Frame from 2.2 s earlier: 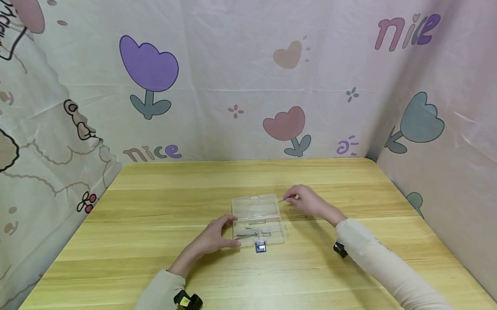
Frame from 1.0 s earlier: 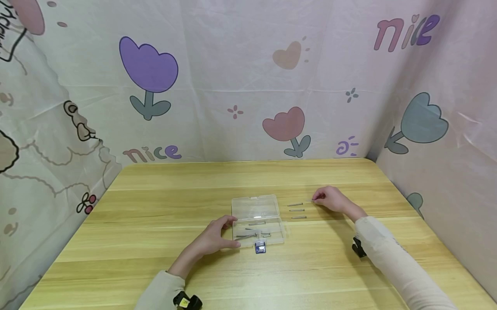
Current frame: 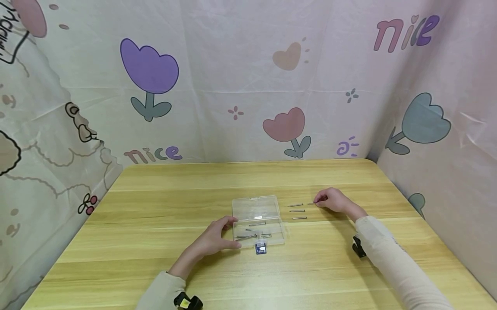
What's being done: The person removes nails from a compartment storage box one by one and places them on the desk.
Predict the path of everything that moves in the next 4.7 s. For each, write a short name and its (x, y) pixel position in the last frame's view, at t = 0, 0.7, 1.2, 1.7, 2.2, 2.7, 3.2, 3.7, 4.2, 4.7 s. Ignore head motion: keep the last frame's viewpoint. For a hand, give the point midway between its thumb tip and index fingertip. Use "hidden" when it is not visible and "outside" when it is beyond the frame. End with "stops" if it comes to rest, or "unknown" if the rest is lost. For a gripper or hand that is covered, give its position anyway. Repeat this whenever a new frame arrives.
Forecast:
right hand: (312, 205) (312, 205) (308, 202) (286, 207) (264, 220) (250, 230) stops

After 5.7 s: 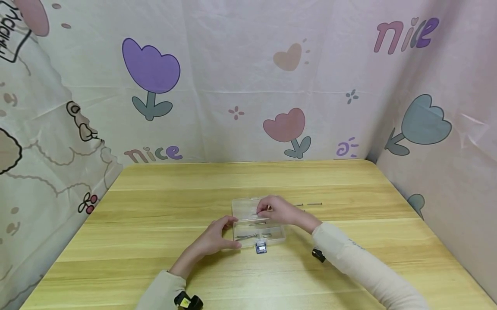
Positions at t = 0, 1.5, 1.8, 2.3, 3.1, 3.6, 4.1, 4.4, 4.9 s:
silver metal nail: (258, 214) (305, 207) (311, 210) (317, 211) stops
right hand: (253, 218) (303, 208) (308, 211) (311, 212) (311, 213) (310, 213) (310, 209) (302, 210) (282, 215)

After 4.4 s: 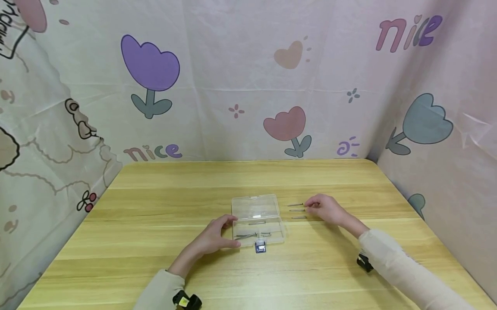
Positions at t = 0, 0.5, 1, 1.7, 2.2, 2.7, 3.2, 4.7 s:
silver metal nail: (257, 223) (257, 223) (257, 223) (257, 223) (257, 227) (257, 228) (257, 227) (279, 209)
right hand: (302, 210) (281, 215) (264, 221) (257, 227) (256, 229) (255, 230) (253, 229) (277, 212)

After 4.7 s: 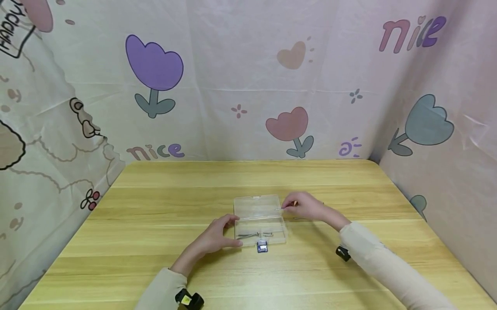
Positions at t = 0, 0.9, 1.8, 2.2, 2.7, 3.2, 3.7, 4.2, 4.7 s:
silver metal nail: (281, 209) (317, 219) (322, 218) stops
right hand: (280, 211) (314, 222) (319, 220) (317, 219) (319, 219) (312, 217) (297, 222) (276, 229) (268, 236)

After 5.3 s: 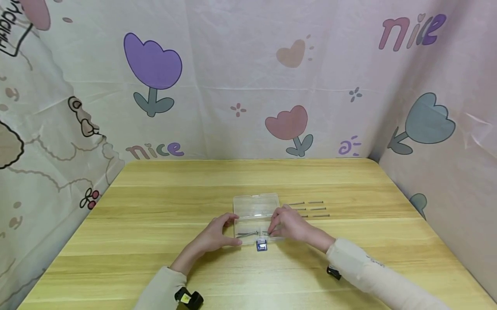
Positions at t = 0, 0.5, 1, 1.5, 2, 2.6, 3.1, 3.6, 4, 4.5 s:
right hand: (265, 239) (265, 239) (265, 239) (264, 239) (263, 238) (263, 237) (263, 238) (263, 240) (263, 239) (264, 229)

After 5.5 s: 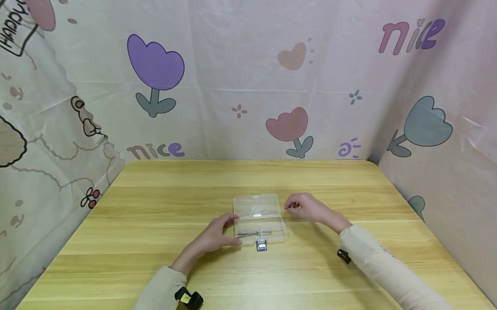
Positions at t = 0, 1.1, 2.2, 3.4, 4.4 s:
silver metal nail: (285, 210) (321, 197) (332, 203) stops
right hand: (282, 212) (320, 198) (331, 204) (331, 205) (293, 216)

